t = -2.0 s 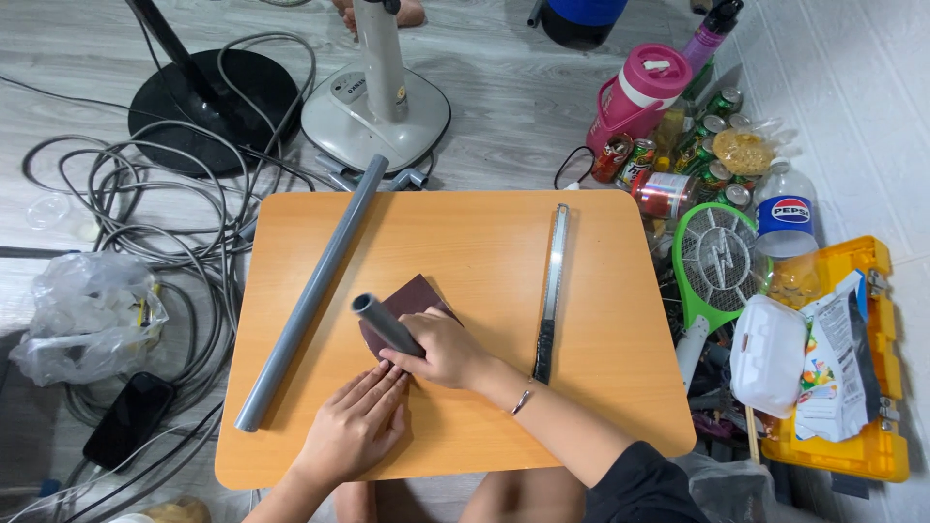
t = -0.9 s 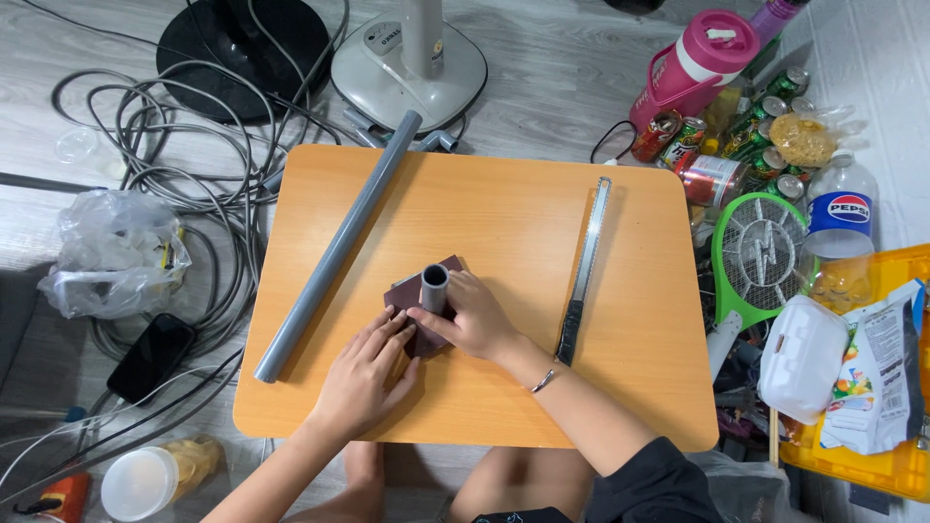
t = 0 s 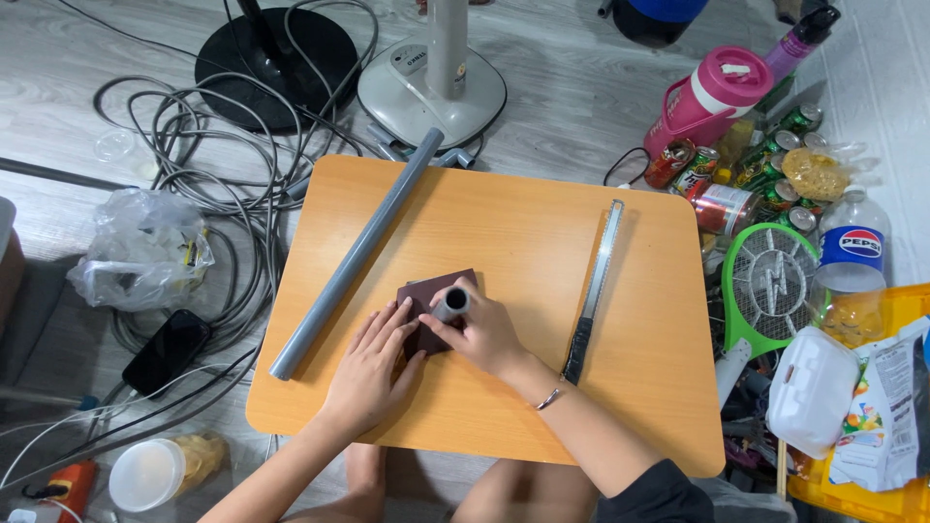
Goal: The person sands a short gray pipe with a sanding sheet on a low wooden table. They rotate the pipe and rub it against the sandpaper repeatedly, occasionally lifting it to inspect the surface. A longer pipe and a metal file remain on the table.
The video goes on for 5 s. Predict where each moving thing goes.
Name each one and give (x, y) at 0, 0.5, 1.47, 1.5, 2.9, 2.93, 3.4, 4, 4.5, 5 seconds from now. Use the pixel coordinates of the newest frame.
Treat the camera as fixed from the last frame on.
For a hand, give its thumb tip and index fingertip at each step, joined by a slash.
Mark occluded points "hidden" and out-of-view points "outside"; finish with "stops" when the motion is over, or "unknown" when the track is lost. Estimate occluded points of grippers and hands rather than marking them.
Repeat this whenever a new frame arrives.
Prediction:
short gray pipe: (449, 305) (445, 318) (472, 263) (476, 262) (450, 294) (451, 295) (446, 295) (462, 288) stops
long gray pipe: (359, 253) (359, 253) (359, 253) (359, 253) (359, 253) (359, 253) (359, 253) (359, 253) (359, 253) (334, 232)
maroon sandpaper sheet: (440, 311) (436, 315) (433, 328) (433, 329) (436, 331) (441, 331) (440, 334) (443, 332) stops
left hand: (427, 356)/(418, 327) (420, 357)/(416, 315) (410, 367)/(408, 324) (410, 367)/(408, 323) (413, 334)/(419, 289) (414, 334)/(420, 290) (418, 325)/(418, 302) (428, 314)/(401, 302) (427, 329)/(429, 312) (353, 284)/(316, 234)
right hand: (423, 317)/(435, 307) (418, 322)/(428, 314) (449, 289)/(453, 305) (455, 282)/(457, 304) (430, 322)/(432, 323) (429, 324)/(434, 327) (425, 326)/(446, 342) (435, 315)/(447, 324) (442, 305)/(462, 320) (444, 306)/(464, 329)

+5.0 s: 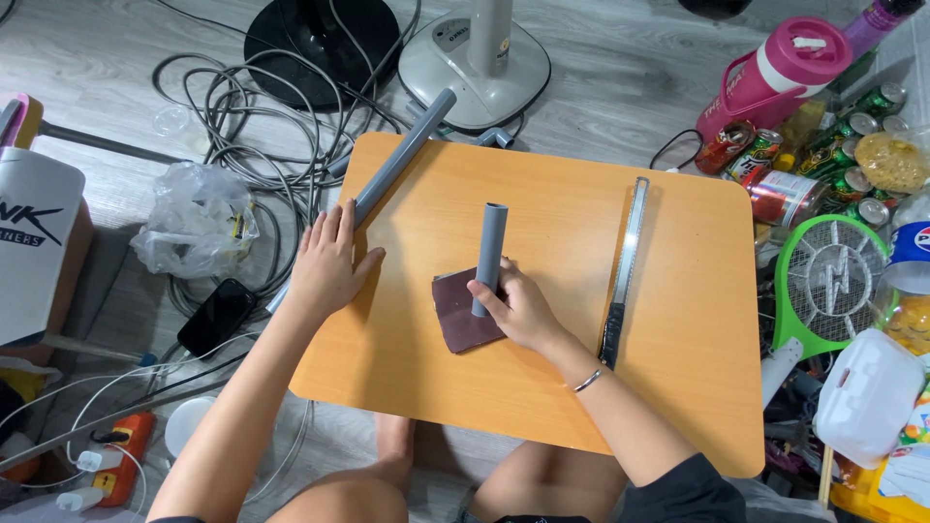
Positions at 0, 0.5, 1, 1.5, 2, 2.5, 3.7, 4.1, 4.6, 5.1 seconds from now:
short gray pipe: (488, 259) (488, 258) (511, 246) (526, 247) (460, 285) (458, 279) (464, 293) (467, 292) (467, 306) (493, 301)
long gray pipe: (365, 200) (418, 219) (411, 210) (411, 210) (411, 210) (411, 210) (461, 233) (470, 231) stops
maroon sandpaper sheet: (472, 309) (472, 309) (484, 300) (484, 299) (482, 296) (481, 299) (486, 299) (486, 299) (497, 298) (498, 300)
left hand: (383, 254)/(349, 203) (411, 276)/(406, 239) (476, 333)/(464, 277) (477, 334)/(462, 275) (482, 341)/(454, 279) (481, 342)/(453, 279) (435, 264)/(431, 235) (417, 259)/(429, 225) (479, 340)/(463, 290) (481, 345)/(465, 287)
right hand: (470, 278)/(489, 303) (478, 268)/(480, 296) (492, 263)/(491, 277) (500, 260)/(496, 257) (456, 310)/(467, 298) (456, 295)/(463, 271) (459, 314)/(468, 299) (458, 312)/(468, 297) (463, 323)/(466, 302) (484, 310)/(481, 281)

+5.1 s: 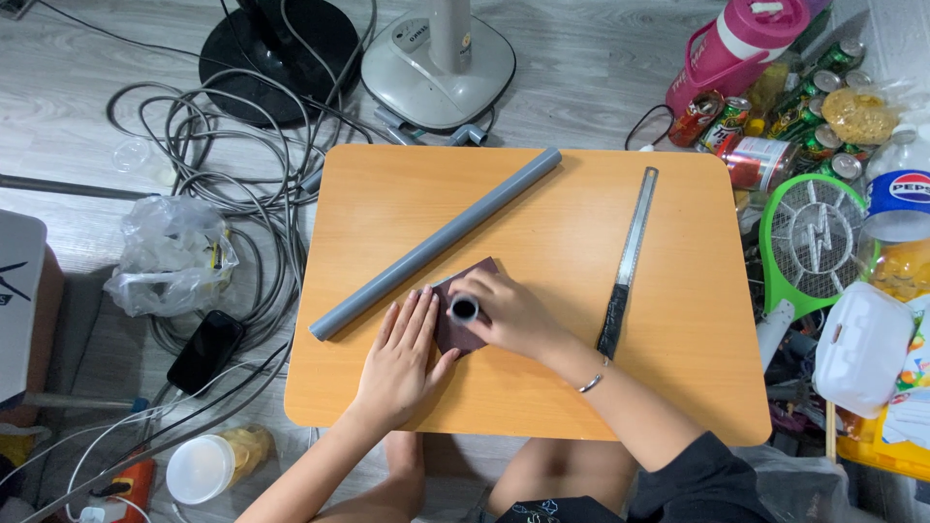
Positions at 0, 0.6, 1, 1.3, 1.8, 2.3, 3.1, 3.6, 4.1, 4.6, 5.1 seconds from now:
short gray pipe: (465, 308) (456, 297) (463, 293) (451, 283) (444, 306) (450, 316) (457, 331) (463, 317) (512, 262) (511, 285) (515, 304)
right hand: (457, 318)/(450, 290) (458, 308)/(457, 284) (457, 304)/(456, 279) (451, 302)/(460, 285) (443, 327)/(451, 318) (438, 337)/(448, 330) (428, 340)/(436, 325) (433, 330)/(432, 317) (511, 263)/(491, 260) (510, 315)/(493, 273) (480, 356)/(482, 327)

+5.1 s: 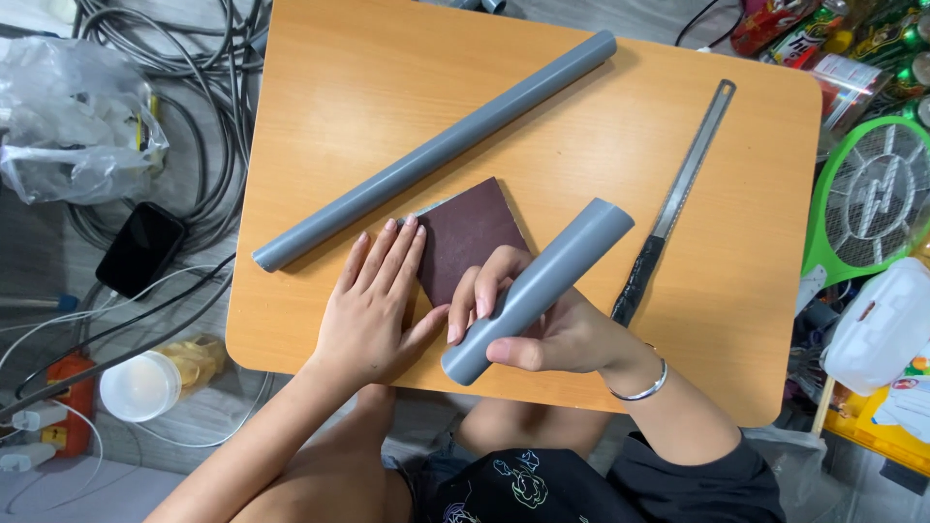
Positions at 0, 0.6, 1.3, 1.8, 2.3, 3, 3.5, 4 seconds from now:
short gray pipe: (536, 292) (472, 250) (430, 251) (425, 220) (437, 235) (485, 193) (440, 240) (460, 231)
right hand: (479, 359)/(486, 318) (471, 279)/(461, 242) (448, 255)/(435, 217) (430, 241)/(433, 208) (434, 249)/(436, 219) (459, 219)/(491, 221) (416, 263)/(434, 242) (432, 256)/(439, 229)

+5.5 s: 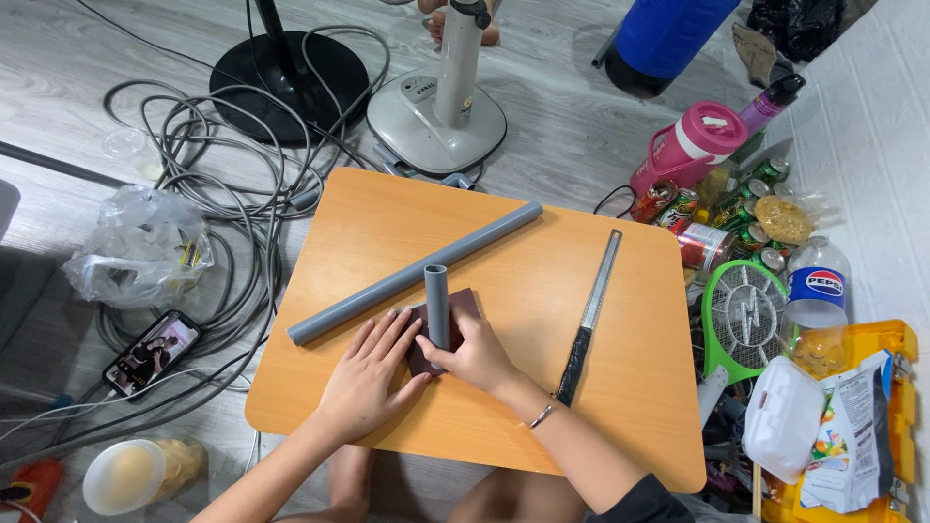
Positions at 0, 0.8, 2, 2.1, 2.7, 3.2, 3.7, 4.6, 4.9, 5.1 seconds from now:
short gray pipe: (437, 308) (522, 265) (536, 263) (541, 262) (523, 265) (521, 262) (529, 264) (519, 281) (509, 286) (496, 295)
right hand: (420, 341)/(427, 320) (498, 278)/(496, 273) (515, 268)/(515, 274) (518, 267)/(517, 272) (504, 277)/(496, 252) (500, 271)/(497, 240) (507, 271)/(506, 281) (492, 286)/(492, 306) (481, 293)/(483, 317) (469, 302)/(471, 323)

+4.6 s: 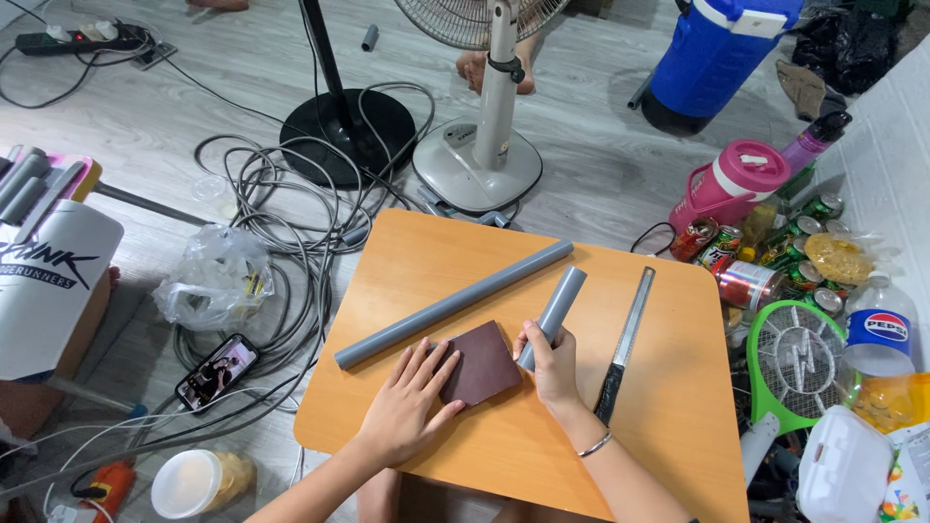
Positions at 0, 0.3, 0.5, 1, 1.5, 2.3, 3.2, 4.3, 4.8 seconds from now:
short gray pipe: (551, 318) (541, 323) (528, 331) (494, 340) (482, 353) (455, 345) (488, 262) (464, 304) (411, 381)
left hand: (462, 404)/(458, 353) (461, 402)/(458, 351) (467, 396)/(466, 346) (457, 407)/(452, 355) (459, 416)/(441, 352) (452, 405)/(435, 345) (447, 405)/(435, 345) (446, 403)/(434, 344) (435, 394)/(434, 343)
right hand: (525, 322)/(524, 342) (513, 329)/(515, 353) (501, 337)/(503, 358) (470, 348)/(476, 366) (455, 376)/(475, 355) (432, 368)/(445, 347) (457, 309)/(460, 282) (441, 344)/(461, 327) (429, 372)/(421, 355)

